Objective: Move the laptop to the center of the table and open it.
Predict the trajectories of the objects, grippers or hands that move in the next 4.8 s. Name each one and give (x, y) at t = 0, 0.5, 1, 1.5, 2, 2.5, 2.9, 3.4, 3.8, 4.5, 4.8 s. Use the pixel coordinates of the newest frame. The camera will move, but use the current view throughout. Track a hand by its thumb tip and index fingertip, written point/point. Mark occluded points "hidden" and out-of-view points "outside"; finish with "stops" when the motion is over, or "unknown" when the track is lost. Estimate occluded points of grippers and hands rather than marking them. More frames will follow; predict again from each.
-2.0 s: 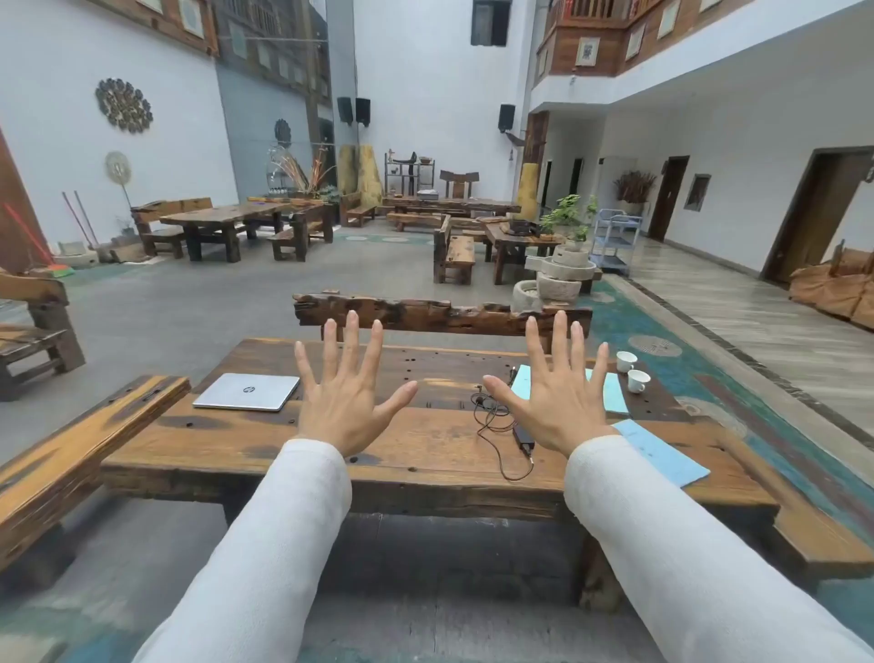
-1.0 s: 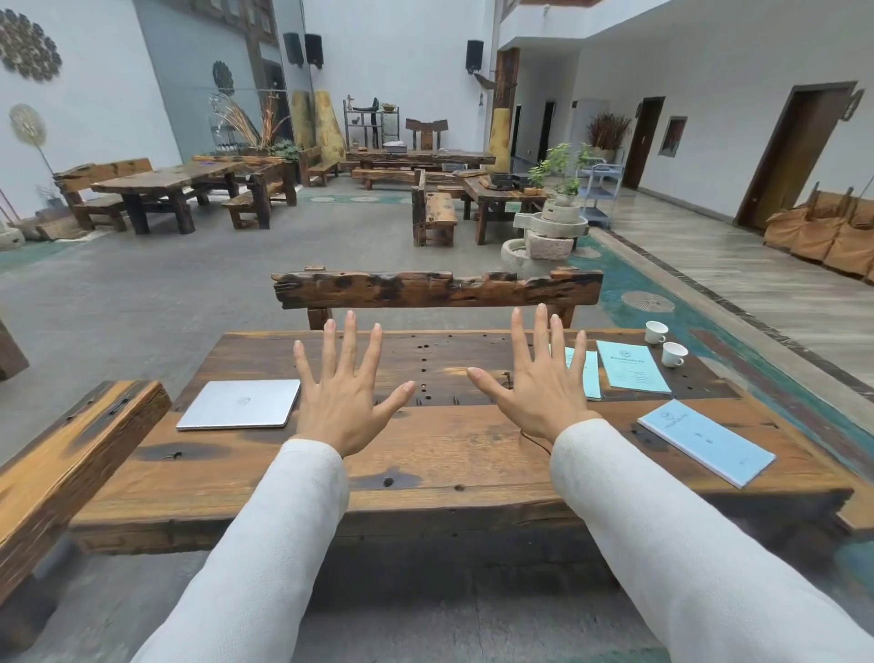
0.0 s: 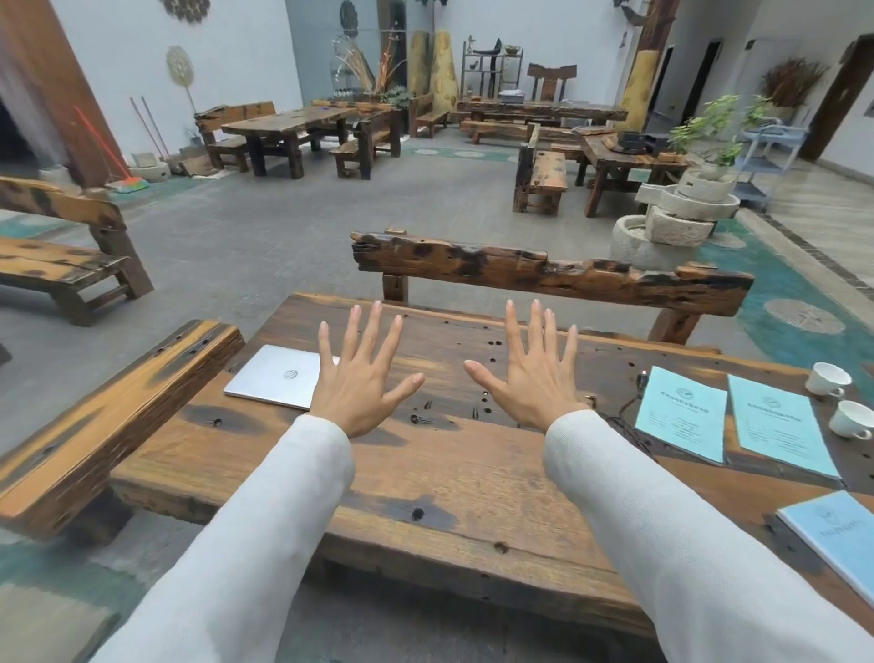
silver HP laptop: (283, 376) (283, 376) (283, 376) (283, 376) (283, 376) (283, 376) (289, 371) (295, 364) (313, 357) (413, 392) (451, 405)
left hand: (419, 372)/(395, 316) (311, 342)/(291, 301) (248, 317)/(231, 289) (260, 307)/(242, 288) (259, 321)/(243, 310) (257, 355)/(244, 345) (256, 355)/(239, 351) (255, 346)/(252, 357) (275, 338)/(266, 345) (367, 368)/(356, 370) (403, 379)/(391, 381)
right hand: (471, 357)/(513, 302) (367, 342)/(404, 298) (307, 324)/(344, 288) (308, 307)/(338, 283) (314, 327)/(345, 312) (317, 364)/(347, 371) (322, 370)/(331, 382) (329, 367)/(332, 367) (352, 357)/(363, 362) (467, 403)/(482, 407) (506, 420)/(521, 426)

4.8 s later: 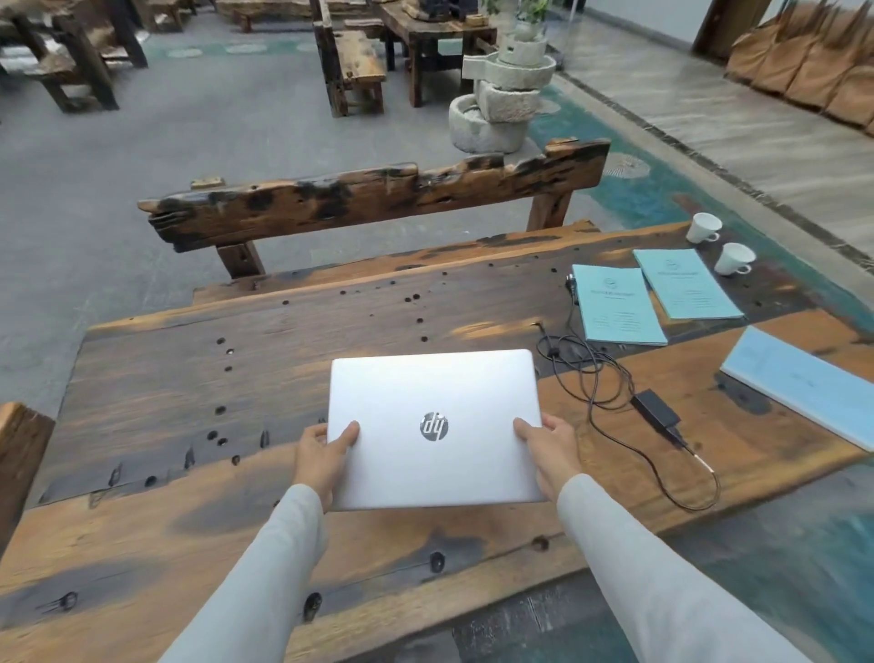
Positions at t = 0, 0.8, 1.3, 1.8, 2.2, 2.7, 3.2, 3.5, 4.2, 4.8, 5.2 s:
silver HP laptop: (434, 428) (470, 394) (478, 398) (480, 397) (477, 396) (480, 391) (484, 389) (485, 387) (491, 385) stops
left hand: (355, 423)/(335, 428) (404, 381)/(397, 393) (420, 390)/(414, 398) (432, 394)/(425, 400) (432, 395)/(422, 399) (431, 392)/(428, 394) (434, 390)/(430, 391) (435, 391)/(432, 391) (442, 390)/(444, 383) (444, 392)/(447, 385) (453, 410)/(452, 403)
right hand: (515, 422)/(529, 416) (531, 376)/(537, 375) (530, 374)/(535, 372) (530, 374)/(537, 370) (527, 367)/(536, 366) (528, 364)/(535, 367) (534, 359)/(537, 362) (534, 359)/(536, 361) (539, 357)/(542, 358) (540, 357)/(543, 358) (549, 384)/(557, 383)

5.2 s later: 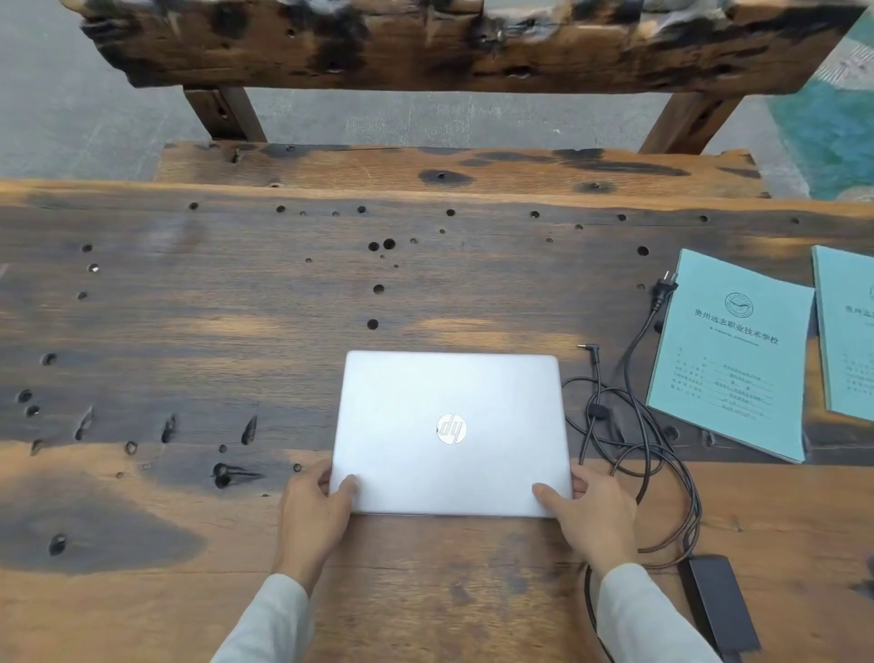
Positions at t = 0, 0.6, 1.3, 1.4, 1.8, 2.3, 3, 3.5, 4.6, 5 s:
silver HP laptop: (451, 432) (450, 431) (454, 429) (453, 429) (454, 430) (453, 430) (455, 427) (456, 423) (453, 370) (452, 362)
left hand: (352, 479)/(354, 468) (355, 466)/(348, 459) (353, 480)/(340, 457) (351, 484)/(339, 457) (350, 489)/(338, 451) (377, 545)/(337, 493) (433, 514)/(411, 519) (433, 505)/(409, 493) (436, 502)/(407, 451) (437, 503)/(407, 453)
right hand: (535, 484)/(552, 485) (542, 464)/(549, 478) (578, 473)/(566, 463) (582, 475)/(567, 460) (577, 483)/(570, 458) (556, 530)/(580, 505) (489, 514)/(480, 513) (495, 494)/(488, 497) (495, 240)/(495, 260) (492, 221)/(495, 231)

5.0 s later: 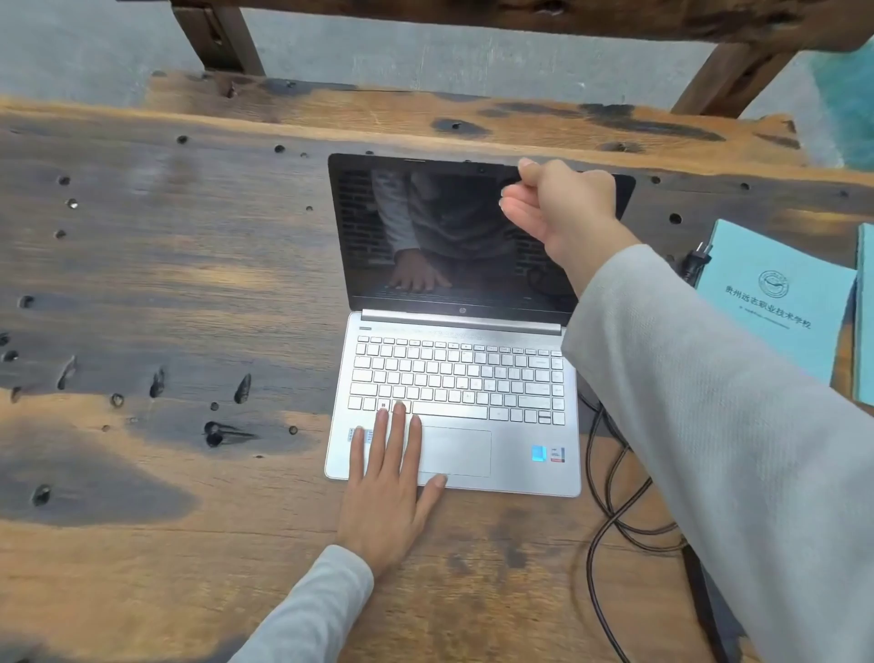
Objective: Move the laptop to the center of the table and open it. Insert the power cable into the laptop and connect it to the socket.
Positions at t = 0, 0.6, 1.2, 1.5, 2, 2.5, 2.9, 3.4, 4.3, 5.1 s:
black power cable with adapter: (621, 492) (621, 492) (621, 492) (621, 492) (626, 460) (616, 451) (628, 453) (684, 445) (715, 456) (704, 457)
left hand: (438, 474)/(409, 421) (438, 473)/(409, 421) (436, 474)/(408, 420) (487, 462)/(461, 401) (594, 397)/(571, 345) (589, 366)/(572, 350) (580, 377)/(566, 352) (570, 376)/(577, 340) stops
right hand: (520, 170)/(523, 183) (518, 166)/(523, 177) (642, 270)/(631, 285) (646, 347)/(638, 353) (617, 346)/(625, 346) (597, 330)/(605, 331) (587, 347)/(588, 351) (613, 352)/(608, 353) (614, 341)/(608, 336) (590, 354)/(592, 351)

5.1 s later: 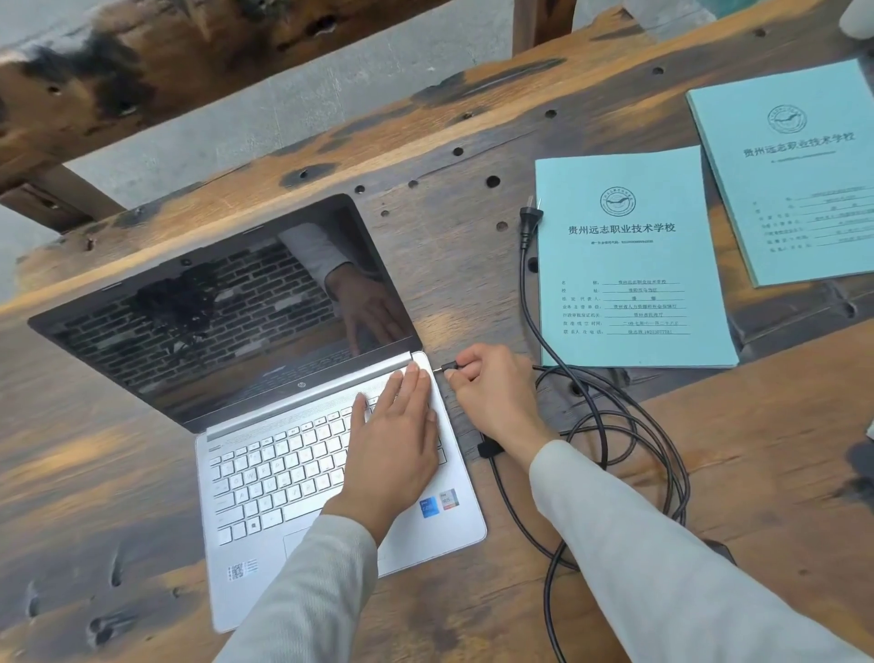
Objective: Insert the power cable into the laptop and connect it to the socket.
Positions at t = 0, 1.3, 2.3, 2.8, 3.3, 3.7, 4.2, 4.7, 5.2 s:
black power cable with adapter: (608, 431) (603, 423) (605, 425) (604, 430) (603, 430) (599, 431) (599, 427) (561, 442) (567, 475)
left hand: (428, 408)/(424, 368) (431, 405)/(425, 372) (438, 408)/(426, 375) (438, 411)/(424, 375) (437, 409)/(425, 376) (439, 411)/(425, 374) (452, 412)/(428, 367) (442, 402)/(426, 370) (471, 403)/(454, 364)
right hand: (449, 369)/(453, 363) (446, 364)/(453, 358) (447, 361)/(452, 357) (446, 361)/(452, 359) (441, 364)/(444, 364) (442, 366)/(443, 364) (443, 364)/(442, 366) (529, 279)/(531, 275) (528, 296)/(527, 309)

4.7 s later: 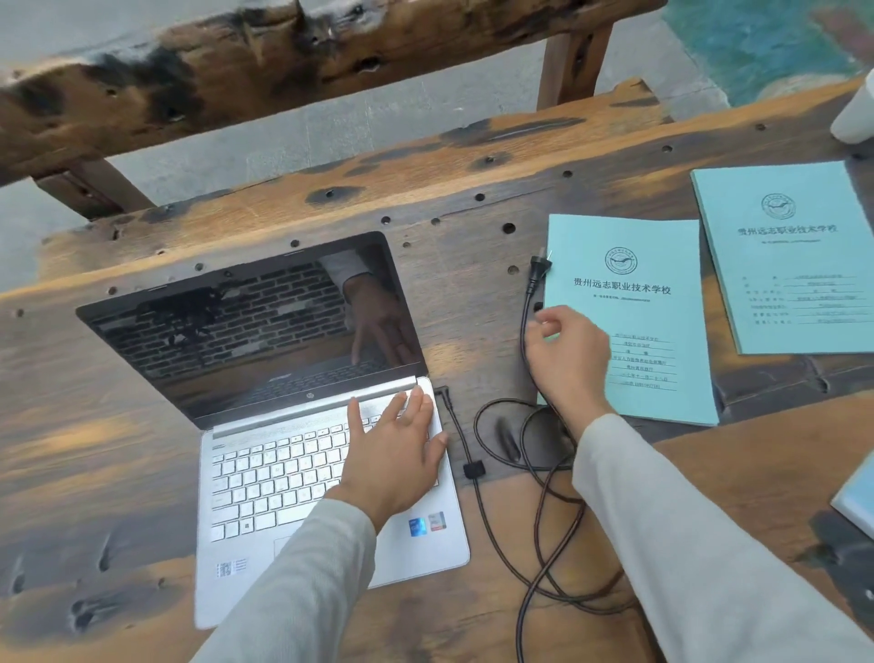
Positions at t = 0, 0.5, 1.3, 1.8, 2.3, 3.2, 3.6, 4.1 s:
black power cable with adapter: (549, 478) (552, 506) outside outside outside outside outside outside
left hand: (442, 427)/(429, 395) (470, 432)/(457, 394) outside unknown
right hand: (534, 323)/(536, 319) (532, 339)/(530, 351) outside unknown

